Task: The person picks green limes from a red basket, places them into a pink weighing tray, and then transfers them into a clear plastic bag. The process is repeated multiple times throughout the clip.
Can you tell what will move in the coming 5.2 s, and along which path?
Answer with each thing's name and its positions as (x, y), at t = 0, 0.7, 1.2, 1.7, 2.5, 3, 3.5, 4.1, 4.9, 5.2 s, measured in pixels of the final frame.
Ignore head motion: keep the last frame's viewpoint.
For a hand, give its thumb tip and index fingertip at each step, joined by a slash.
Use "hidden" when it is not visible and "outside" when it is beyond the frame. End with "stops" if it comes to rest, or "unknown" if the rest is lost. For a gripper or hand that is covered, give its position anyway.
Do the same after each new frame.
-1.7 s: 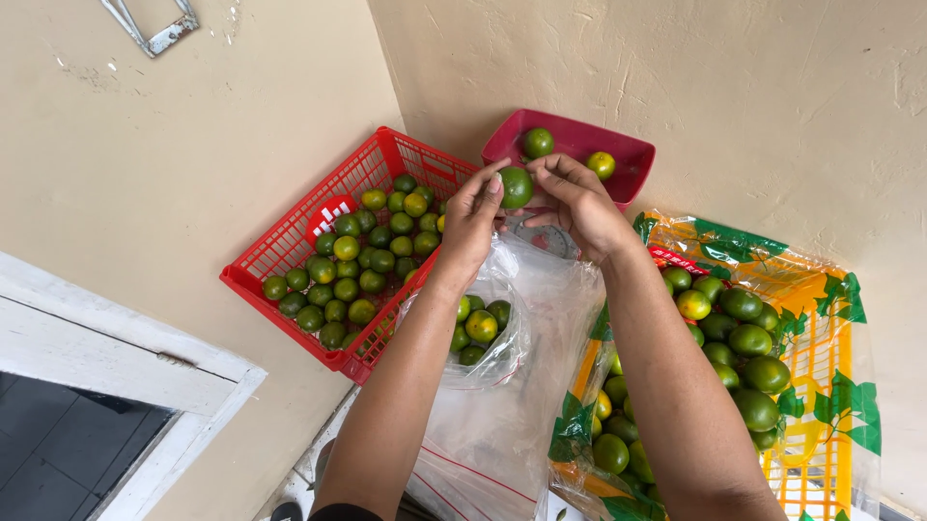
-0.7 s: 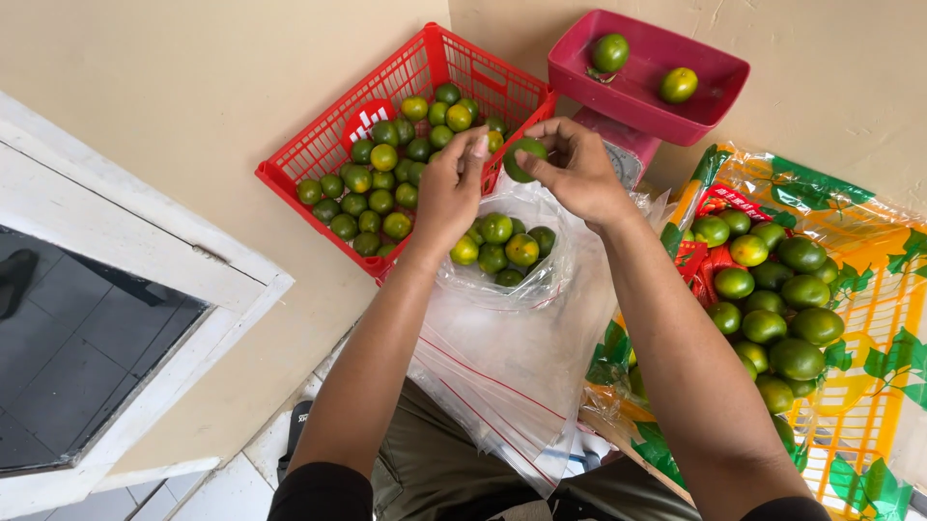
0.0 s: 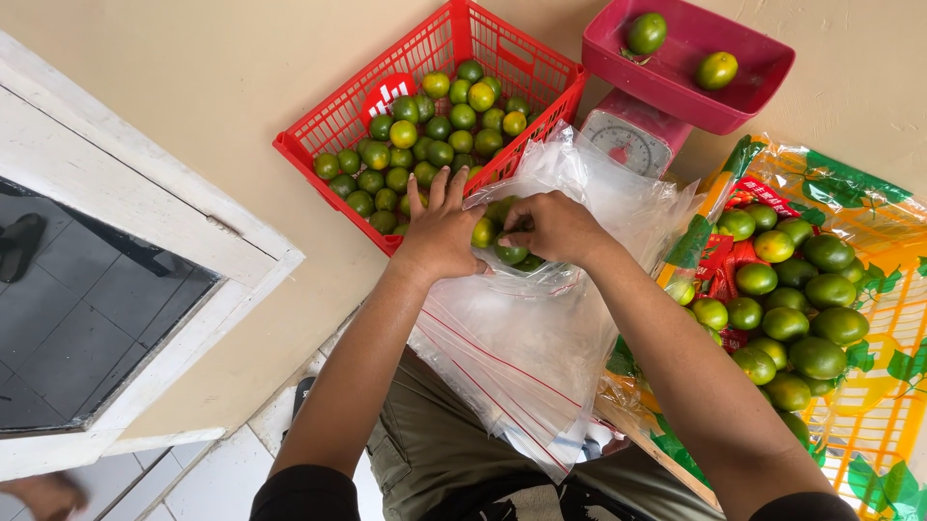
green lime: (646, 33) (646, 33) (646, 33) (656, 45) (648, 60) (622, 48) (562, 90) (533, 125) (503, 243) (497, 245)
left hand: (487, 274)/(482, 212) (480, 238)/(492, 205) (535, 173)/(556, 145) (617, 86)/(628, 46) (617, 86)/(628, 57) (610, 40)/(612, 13) (547, 88)/(548, 59) (519, 127)/(519, 95) (462, 245)/(479, 224) (474, 258)/(477, 239)
right hand: (506, 245)/(507, 233) (511, 214)/(507, 210) (575, 137)/(569, 134) (651, 63)/(639, 37) (640, 78)/(651, 50) (644, 35)/(631, 37) (570, 82)/(573, 68) (526, 122)/(533, 99) (498, 246)/(500, 226) (499, 238)/(497, 226)

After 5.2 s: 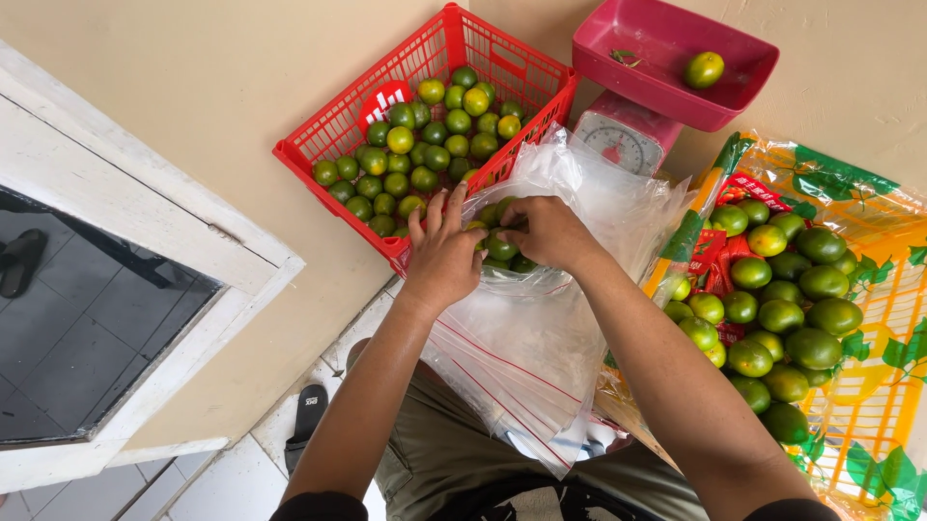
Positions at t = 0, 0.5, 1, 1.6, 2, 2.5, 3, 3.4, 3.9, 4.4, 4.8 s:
yellow-green lime: (704, 69) (704, 69) (704, 69) (704, 69) (704, 69) (702, 69) (680, 86) (665, 50) (575, 104) (550, 145) (530, 212)
left hand: (480, 257)/(482, 239) (484, 257)/(482, 237) (494, 257)/(493, 235) (519, 229)/(514, 214) (573, 150)/(584, 115) (670, 82)/(689, 61) (673, 83)/(681, 69) (664, 28)/(655, 19) (572, 95)/(579, 69) (540, 130)/(547, 114) (523, 192)/(518, 184)
right hand: (504, 237)/(501, 226) (509, 238)/(502, 226) (519, 209)/(514, 204) (537, 182)/(533, 178) (606, 116)/(600, 114) (703, 79)/(695, 49) (700, 99)/(700, 72) (659, 72)/(687, 24) (590, 96)/(588, 78) (549, 140)/(552, 116) (526, 203)/(532, 180)

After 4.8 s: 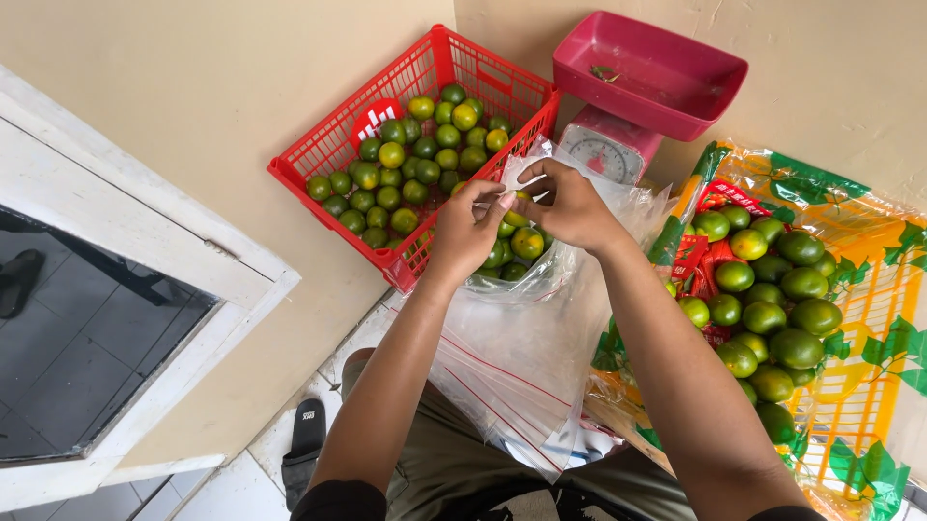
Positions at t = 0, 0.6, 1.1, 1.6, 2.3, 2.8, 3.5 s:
yellow-green lime: (519, 214) (524, 240) (520, 238) (521, 242) hidden hidden hidden
clear plastic bag of limes: (511, 252) (511, 252) (511, 252) (494, 244) (508, 247) (514, 231) (510, 236)
left hand: (511, 195)/(506, 188) (490, 249)/(491, 236) (488, 251)/(483, 232) (486, 252)/(444, 224) (484, 238)/(477, 227) (473, 190)/(472, 185) (467, 227)/(467, 208)
right hand: (515, 205)/(519, 183) (510, 258)/(510, 243) (528, 228)/(528, 190) (525, 224)/(540, 207) (545, 208)/(526, 185) (575, 169)/(594, 145) (567, 186)/(561, 182)

